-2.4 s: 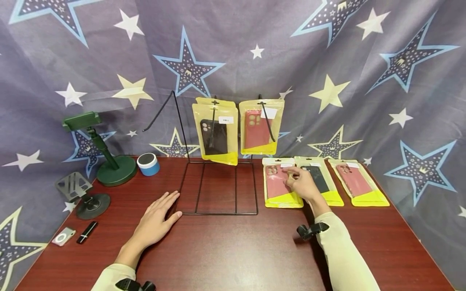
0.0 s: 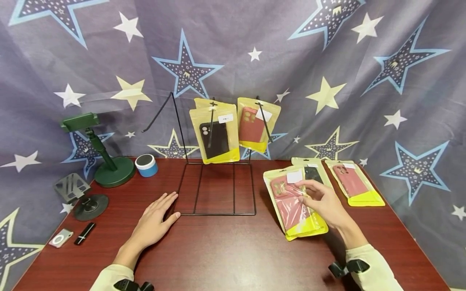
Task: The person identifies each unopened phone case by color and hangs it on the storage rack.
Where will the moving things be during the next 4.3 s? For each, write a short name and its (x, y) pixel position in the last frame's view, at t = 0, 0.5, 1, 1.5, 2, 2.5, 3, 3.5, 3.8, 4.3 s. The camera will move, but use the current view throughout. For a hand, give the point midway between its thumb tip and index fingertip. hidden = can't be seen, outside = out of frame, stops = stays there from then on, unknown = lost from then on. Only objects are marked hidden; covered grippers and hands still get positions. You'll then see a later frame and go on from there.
pink phone case in yellow pouch: (293, 203) (280, 199) (278, 190) (276, 176) (269, 164) (263, 146) (261, 140) (260, 138) stops
right hand: (292, 191) (285, 196) (285, 191) (282, 176) (273, 159) (265, 140) (263, 135) (269, 138) (282, 145) (314, 159)

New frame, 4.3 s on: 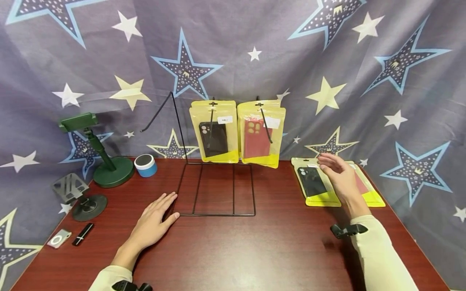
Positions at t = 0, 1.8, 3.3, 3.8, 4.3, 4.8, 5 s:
black phone case in yellow pouch: (315, 182) (313, 182) (314, 183) (317, 178) (325, 164) hidden hidden
right hand: (314, 159) (308, 180) (311, 178) (316, 171) (324, 159) (335, 154) (333, 158)

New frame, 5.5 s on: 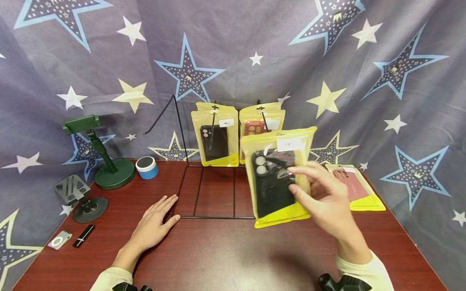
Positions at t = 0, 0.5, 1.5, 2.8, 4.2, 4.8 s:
black phone case in yellow pouch: (278, 177) (238, 188) (215, 190) (218, 154) (217, 145) (217, 145)
right hand: (284, 180) (243, 188) (219, 188) (218, 151) (281, 170) (333, 172)

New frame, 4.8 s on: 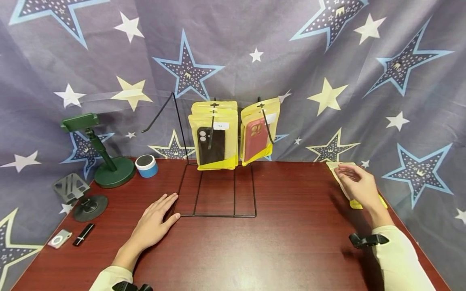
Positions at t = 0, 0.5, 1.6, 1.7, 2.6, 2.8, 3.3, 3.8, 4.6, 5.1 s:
pink phone case in yellow pouch: (354, 185) (354, 185) (354, 186) (353, 187) (355, 187) (356, 186) (354, 173) (340, 162) (318, 170) (294, 187)
right hand: (334, 170) (351, 171) (351, 181) (351, 181) (347, 182) (347, 181) (347, 168) (334, 159) (316, 172) (292, 188)

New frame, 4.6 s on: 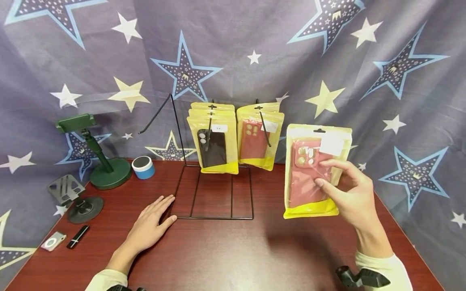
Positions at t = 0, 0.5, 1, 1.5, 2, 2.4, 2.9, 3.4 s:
pink phone case in yellow pouch: (315, 171) (289, 188) (273, 191) (273, 189) (271, 181) (269, 167) (266, 155) (263, 148)
right hand: (314, 175) (289, 190) (275, 191) (275, 192) (271, 182) (267, 168) (264, 154) (262, 146)

